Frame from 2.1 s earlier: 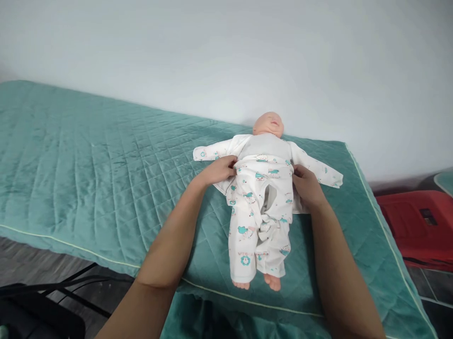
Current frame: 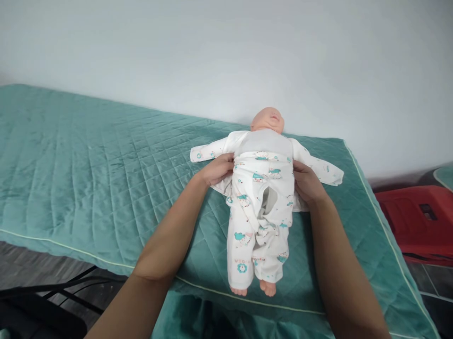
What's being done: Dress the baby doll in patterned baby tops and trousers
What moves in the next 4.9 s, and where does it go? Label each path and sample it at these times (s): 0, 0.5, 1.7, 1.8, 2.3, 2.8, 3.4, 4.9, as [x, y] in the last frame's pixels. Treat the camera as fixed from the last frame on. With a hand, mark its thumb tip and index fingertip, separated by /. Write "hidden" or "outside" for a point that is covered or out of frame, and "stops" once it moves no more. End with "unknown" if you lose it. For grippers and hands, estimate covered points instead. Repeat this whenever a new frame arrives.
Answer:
left hand: [242, 171]/[244, 163] [241, 173]/[245, 166] [252, 165]/[254, 161] [251, 165]/[253, 161] [249, 163]/[252, 161] [237, 163]/[242, 163] [238, 153]/[240, 151] [255, 141]/[251, 144]
right hand: [282, 173]/[279, 163] [281, 176]/[279, 165] [273, 169]/[274, 167] [275, 169]/[273, 166] [281, 168]/[276, 168] [285, 169]/[282, 164] [288, 165]/[289, 160] [277, 150]/[283, 158]

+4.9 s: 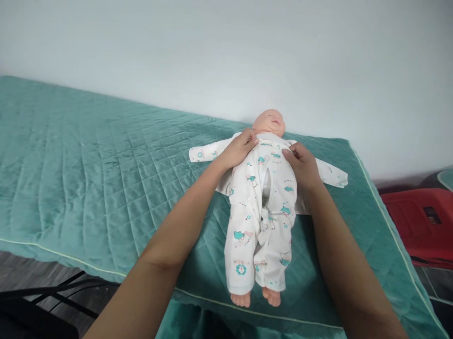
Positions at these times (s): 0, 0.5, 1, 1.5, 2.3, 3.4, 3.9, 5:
patterned baby trousers: [262, 207] [262, 206] [265, 197] [264, 196] [262, 208] [262, 225] [263, 211] [263, 213]
left hand: [260, 140]/[255, 143] [254, 146]/[251, 149] [250, 134]/[249, 135] [248, 141]/[257, 140] [227, 261]/[233, 256] [216, 284]/[220, 284] [226, 272]/[228, 258] [261, 279]/[269, 273]
right hand: [284, 150]/[289, 158] [287, 150]/[290, 156] [286, 140]/[289, 148] [289, 151]/[281, 143] [263, 263]/[259, 246] [256, 317]/[247, 317] [286, 286]/[285, 268] [282, 288]/[284, 281]

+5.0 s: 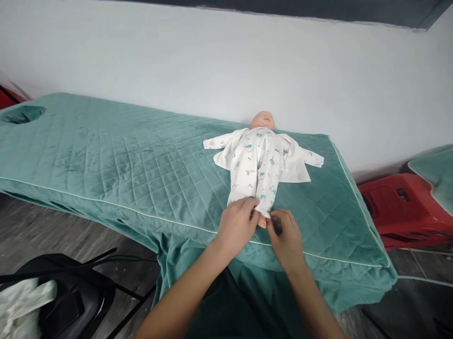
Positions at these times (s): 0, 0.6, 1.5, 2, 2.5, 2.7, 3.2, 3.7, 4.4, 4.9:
left hand: [254, 210]/[259, 208] [246, 220]/[251, 217] [235, 217]/[235, 208] [234, 224]/[235, 227] [234, 217]/[236, 213] [228, 222]/[231, 219] [227, 223]/[228, 218] [225, 221]/[227, 217] [224, 197]/[229, 188] [242, 180]/[247, 173]
right hand: [268, 219]/[269, 215] [274, 232]/[271, 228] [252, 215]/[250, 216] [254, 223]/[249, 223] [253, 223]/[248, 221] [255, 223]/[251, 222] [264, 226]/[265, 213] [260, 225]/[261, 225] [277, 216]/[274, 213] [270, 184]/[265, 180]

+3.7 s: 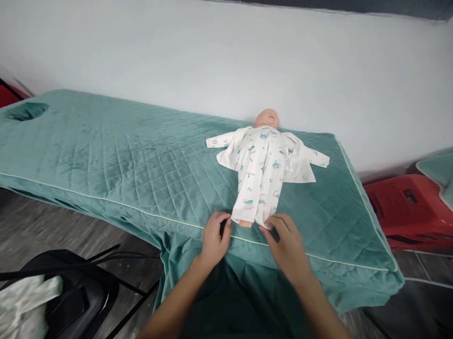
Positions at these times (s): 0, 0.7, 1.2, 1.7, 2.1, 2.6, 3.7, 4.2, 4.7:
left hand: [229, 222]/[231, 217] [227, 197]/[232, 188] [246, 180]/[251, 172] [257, 171]/[259, 167] [238, 185]/[248, 180] [224, 161]/[219, 159] [254, 129]/[258, 131] [259, 122]/[259, 126] [265, 125]/[268, 127]
right hand: [265, 226]/[265, 226] [282, 217]/[279, 214] [274, 184]/[269, 180] [279, 191]/[271, 189] [279, 194]/[274, 195] [304, 177]/[310, 182] [273, 129]/[277, 134] [275, 124]/[275, 128] [269, 124]/[266, 127]

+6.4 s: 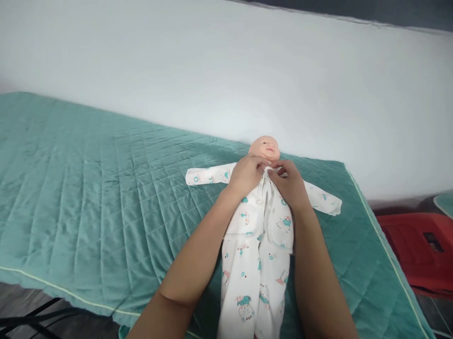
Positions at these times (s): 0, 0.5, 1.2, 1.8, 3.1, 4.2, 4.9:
left hand: [261, 165]/[272, 165] [263, 166]/[273, 165] [265, 166]/[273, 164] [264, 164]/[271, 165] [263, 166]/[274, 165] [261, 161]/[269, 161] [261, 181]/[263, 179]
right hand: [270, 170]/[271, 167] [276, 166]/[277, 174] [275, 165]/[275, 172] [273, 167]/[274, 168] [271, 169]/[271, 168] [276, 167]/[271, 166] [278, 193]/[277, 193]

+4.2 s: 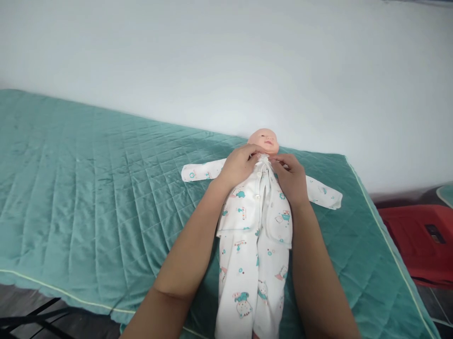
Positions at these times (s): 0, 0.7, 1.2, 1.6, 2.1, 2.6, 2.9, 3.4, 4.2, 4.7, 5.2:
left hand: [258, 155]/[267, 155] [258, 176]/[260, 174] [262, 179]/[263, 182] [265, 181]/[266, 183] [267, 180]/[267, 182] [265, 180]/[265, 183] [268, 184]/[263, 186] [263, 183]/[263, 181] [266, 185]/[264, 180] [265, 189]/[262, 178] [258, 192]/[260, 177]
right hand: [274, 161]/[269, 160] [275, 188]/[275, 187] [273, 188]/[273, 189] [275, 187]/[274, 185] [275, 180]/[275, 181] [266, 186]/[269, 181] [259, 191]/[266, 182] [259, 192]/[267, 181] [258, 193]/[266, 182] [255, 196]/[263, 183] [255, 196]/[262, 182]

